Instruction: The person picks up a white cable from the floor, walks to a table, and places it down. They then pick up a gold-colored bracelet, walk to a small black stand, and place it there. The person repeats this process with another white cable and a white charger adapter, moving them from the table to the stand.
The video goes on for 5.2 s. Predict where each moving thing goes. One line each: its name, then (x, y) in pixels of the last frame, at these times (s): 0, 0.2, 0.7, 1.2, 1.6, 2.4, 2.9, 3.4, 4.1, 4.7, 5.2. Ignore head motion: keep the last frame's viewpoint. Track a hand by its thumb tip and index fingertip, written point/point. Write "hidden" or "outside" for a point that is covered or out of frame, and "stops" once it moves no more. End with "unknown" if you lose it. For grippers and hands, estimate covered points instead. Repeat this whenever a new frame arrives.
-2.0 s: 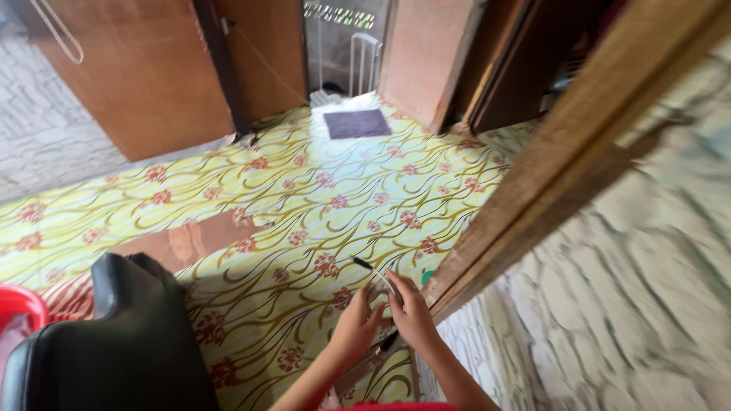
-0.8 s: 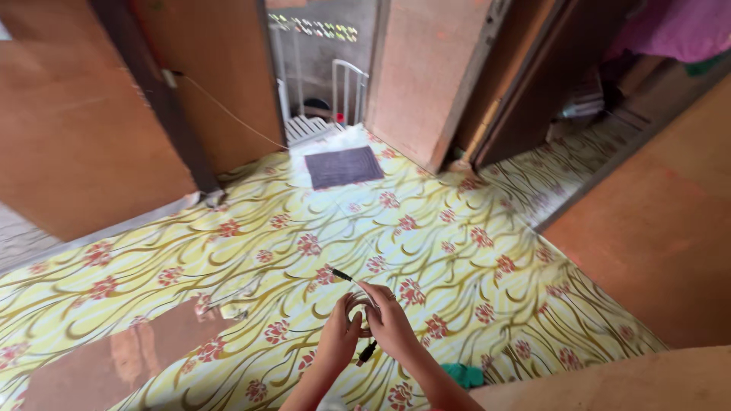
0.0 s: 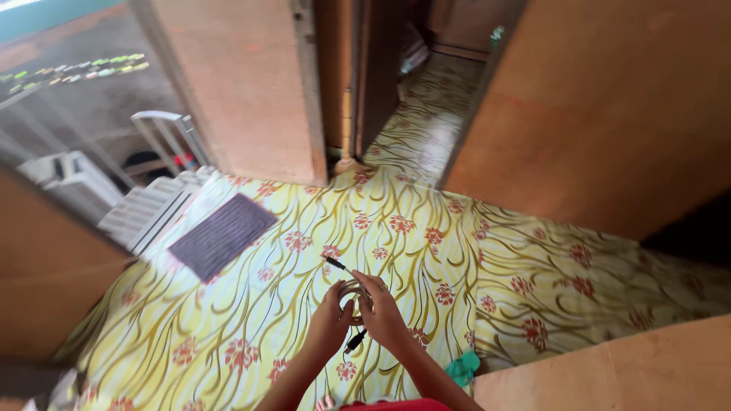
coiled white cable with black plugs: (353, 303) (374, 284) (461, 221) (531, 215) (577, 207) (666, 198) outside outside outside outside outside
left hand: (351, 302)/(341, 283) (371, 287)/(363, 267) (460, 224)/(457, 210) (529, 218)/(527, 206) (571, 212)/(571, 204) (667, 197)/(670, 196) outside outside outside outside outside
right hand: (363, 300)/(354, 275) (381, 278)/(376, 255) (471, 217)/(472, 198) (540, 212)/(543, 196) (589, 203)/(596, 190) (676, 202)/(688, 196) outside outside outside outside outside

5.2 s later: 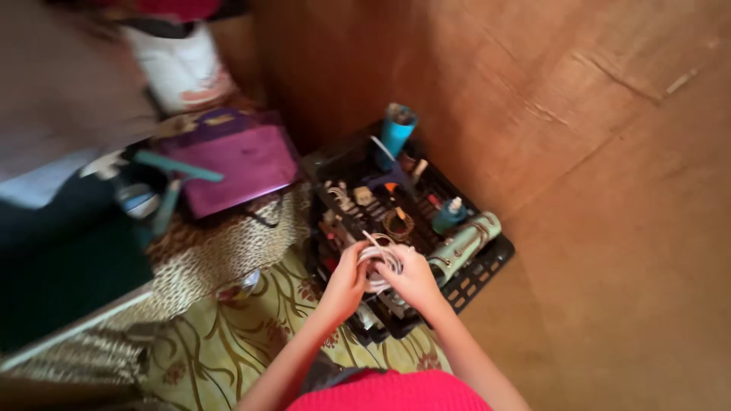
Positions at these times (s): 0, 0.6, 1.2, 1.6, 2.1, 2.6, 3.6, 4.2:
coiled white cable with black plugs: (379, 267) (409, 224) (406, 242) (413, 238) (399, 238) (390, 241) (385, 237) (383, 228)
gold and black braided loop (bracelet): (397, 223) (397, 223) (397, 223) (397, 223) (393, 213) (386, 209) stops
left hand: (365, 263)/(366, 243) (407, 228)/(416, 220) (408, 248)/(414, 241) (399, 237)/(400, 231) (380, 242)/(397, 228) (385, 223)/(389, 213) (375, 175)/(371, 173) (347, 158)/(360, 145)
right hand: (377, 264)/(378, 249) (421, 226)/(421, 215) (414, 243)/(416, 233) (423, 245)/(428, 232) (411, 244)/(410, 230) (398, 247)/(403, 231) (400, 236)/(399, 225) (392, 221)/(398, 209)

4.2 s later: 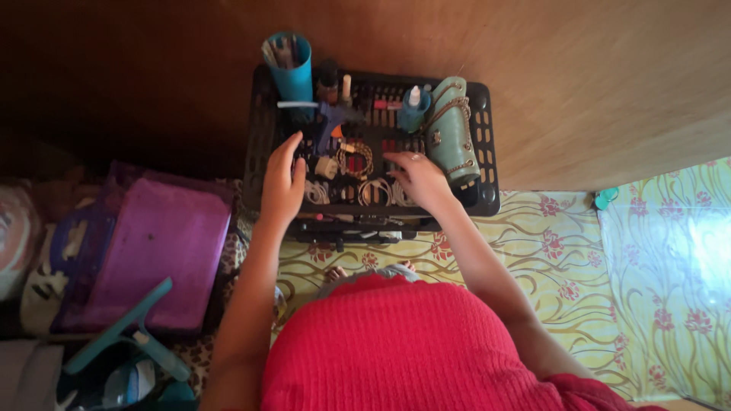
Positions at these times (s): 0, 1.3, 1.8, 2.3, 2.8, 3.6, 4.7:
coiled white cable with black plugs: (403, 190) (494, 195) hidden hidden hidden hidden hidden
left hand: (301, 160)/(299, 135) (599, 229)/(594, 174) (717, 284)/(721, 240) outside outside outside outside
right hand: (395, 172)/(389, 156) (620, 237)/(664, 204) outside outside outside outside outside

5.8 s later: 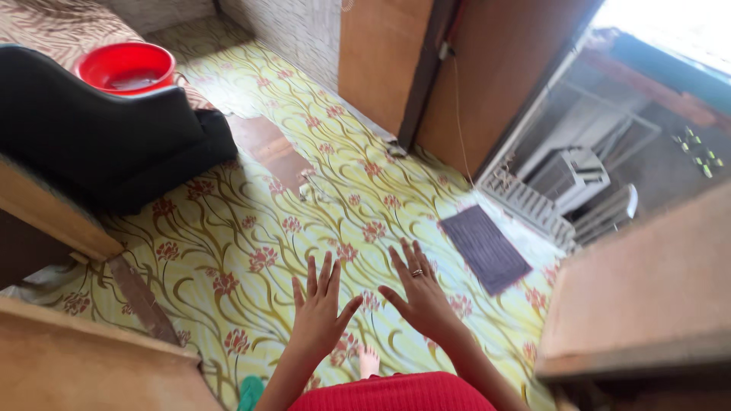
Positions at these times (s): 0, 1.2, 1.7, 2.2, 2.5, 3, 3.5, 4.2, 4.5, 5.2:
left hand: (361, 297)/(335, 259) (200, 132)/(175, 123) (118, 125)/(87, 120) outside outside outside outside outside outside outside
right hand: (380, 287)/(392, 246) (209, 150)/(196, 125) (119, 121)/(101, 97) outside outside outside outside outside outside outside

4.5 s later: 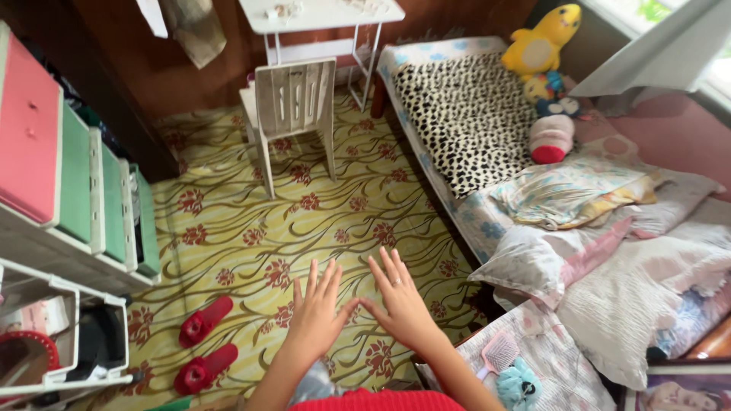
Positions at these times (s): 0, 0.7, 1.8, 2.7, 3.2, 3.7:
left hand: (357, 301)/(336, 265) (343, 151)/(331, 128) (396, 48)/(386, 34) outside outside outside
right hand: (361, 300)/(372, 256) (344, 158)/(353, 130) (398, 47)/(406, 29) (403, 2)/outside outside outside

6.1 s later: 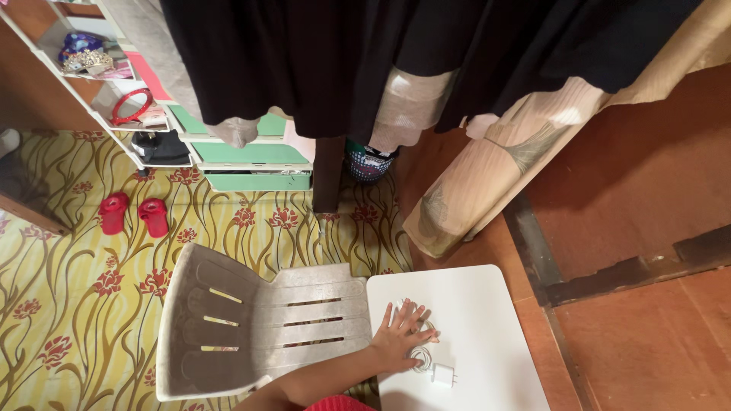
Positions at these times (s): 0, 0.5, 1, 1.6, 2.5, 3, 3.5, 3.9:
left hand: (420, 365)/(435, 331) (422, 361)/(437, 324) (420, 359)/(433, 320) (425, 355)/(436, 315) (416, 340)/(420, 298) (438, 383)/(452, 347) outside/(485, 406) outside

